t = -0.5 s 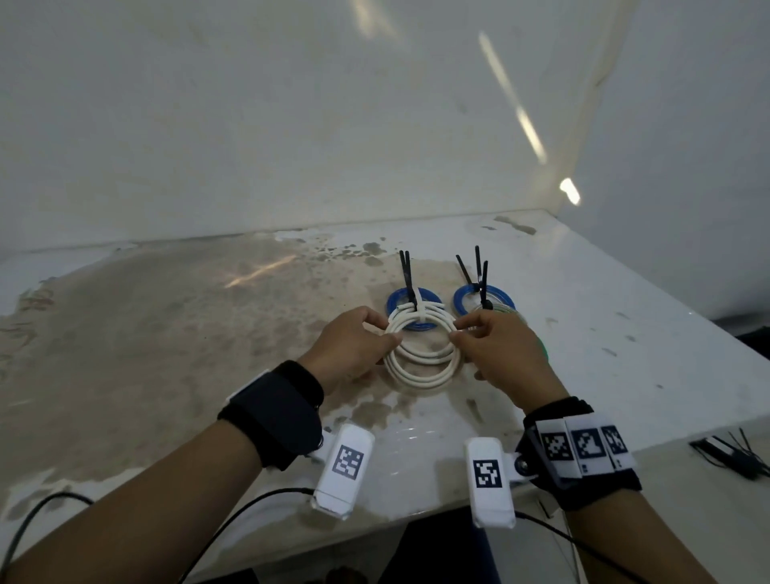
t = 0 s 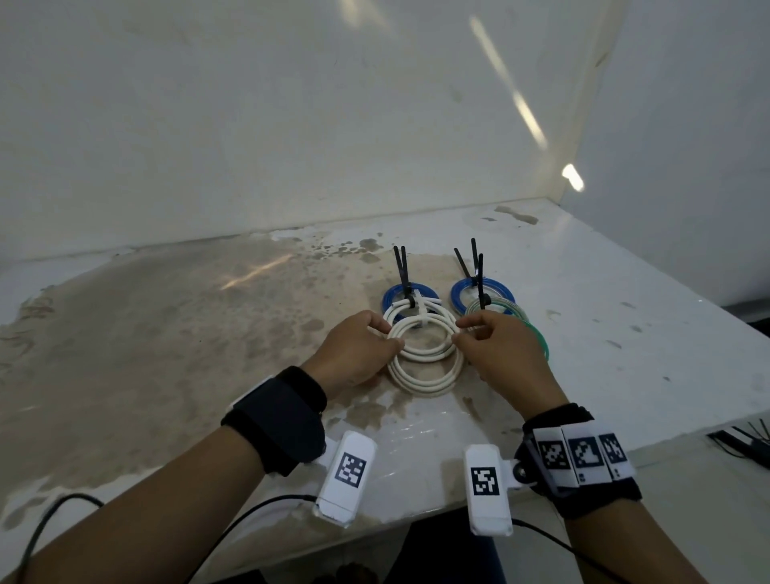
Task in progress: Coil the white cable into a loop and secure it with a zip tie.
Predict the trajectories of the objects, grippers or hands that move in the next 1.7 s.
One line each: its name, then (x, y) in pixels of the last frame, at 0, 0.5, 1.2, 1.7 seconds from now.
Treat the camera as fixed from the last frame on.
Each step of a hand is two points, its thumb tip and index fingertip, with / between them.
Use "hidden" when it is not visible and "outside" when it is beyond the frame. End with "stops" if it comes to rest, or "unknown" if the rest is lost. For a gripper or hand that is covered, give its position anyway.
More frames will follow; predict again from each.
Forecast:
coiled white cable: (425, 347) (405, 301) (414, 318) (424, 332)
left hand: (402, 335)/(392, 332) (395, 256)/(431, 295) (403, 295)/(407, 312) (400, 312)/(405, 327)
right hand: (455, 327)/(454, 318) (401, 324)/(388, 302) (403, 357)/(392, 337) (423, 367)/(418, 345)

